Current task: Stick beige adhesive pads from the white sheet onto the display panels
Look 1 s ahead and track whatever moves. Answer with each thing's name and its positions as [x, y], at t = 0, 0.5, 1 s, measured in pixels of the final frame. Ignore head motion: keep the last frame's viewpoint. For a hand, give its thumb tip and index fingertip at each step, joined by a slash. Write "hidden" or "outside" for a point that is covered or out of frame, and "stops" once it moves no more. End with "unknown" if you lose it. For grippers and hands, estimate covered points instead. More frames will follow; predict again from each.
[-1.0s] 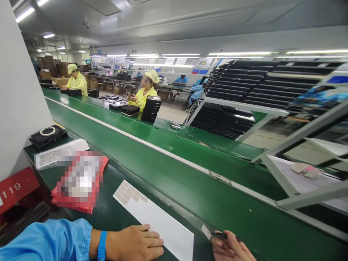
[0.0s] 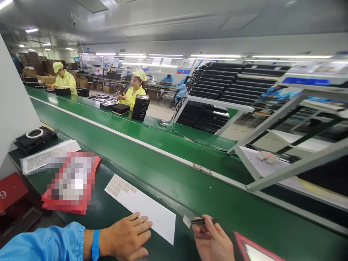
black tweezers: [203, 221] outside outside
beige adhesive pad: [187, 222] outside outside
left hand: [148, 258]/[151, 235] [168, 257]/[171, 250] outside
right hand: [206, 221]/[205, 221] outside outside

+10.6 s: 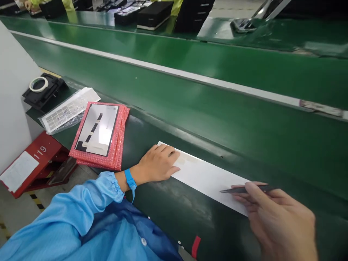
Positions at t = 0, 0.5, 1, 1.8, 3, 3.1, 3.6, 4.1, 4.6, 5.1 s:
black tweezers: [247, 189] [215, 157] [214, 156] [209, 154] [301, 178] [311, 181] [318, 180] [308, 178] [309, 177] [312, 175]
beige adhesive pad: hidden [185, 161] [185, 161] [184, 161] [261, 173] [269, 174] [270, 174] [263, 171] [264, 168] [266, 167]
left hand: [178, 169]/[175, 158] [180, 169]/[181, 156] [181, 168]/[181, 156] [181, 169]/[182, 157] [170, 164]/[173, 153] [170, 165]/[172, 152] [173, 171]/[177, 163] [177, 170]/[177, 164] [177, 171]/[179, 166] [177, 168]/[179, 165]
right hand: [237, 180]/[244, 184] [205, 153]/[211, 155] [204, 155]/[208, 155] [198, 152]/[202, 154] unknown

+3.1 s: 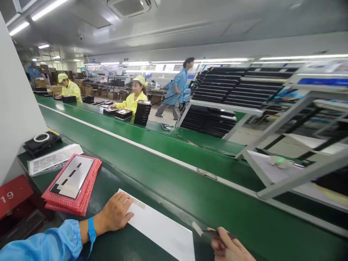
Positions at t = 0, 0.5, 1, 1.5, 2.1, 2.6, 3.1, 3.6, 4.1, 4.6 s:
black tweezers: [219, 233] [220, 232] [217, 231] [221, 233] [221, 231] [221, 230] [225, 240] [210, 232] outside outside
beige adhesive pad: [197, 228] [197, 227] [194, 226] [197, 225] [197, 223] [198, 224] [201, 232] [188, 230] outside outside
left hand: [133, 215]/[134, 202] [133, 220]/[136, 212] [136, 219]/[137, 214] [135, 219]/[137, 214] [135, 215]/[137, 212] [134, 213]/[137, 212] [134, 219]/[135, 216] [135, 218]/[135, 214] outside outside
right hand: [214, 227]/[220, 234] [216, 225]/[220, 232] [218, 223]/[220, 232] [222, 222]/[219, 229] [223, 222]/[220, 229] [225, 221]/[221, 229] [217, 227]/[223, 234] [255, 251]/[241, 251] outside outside

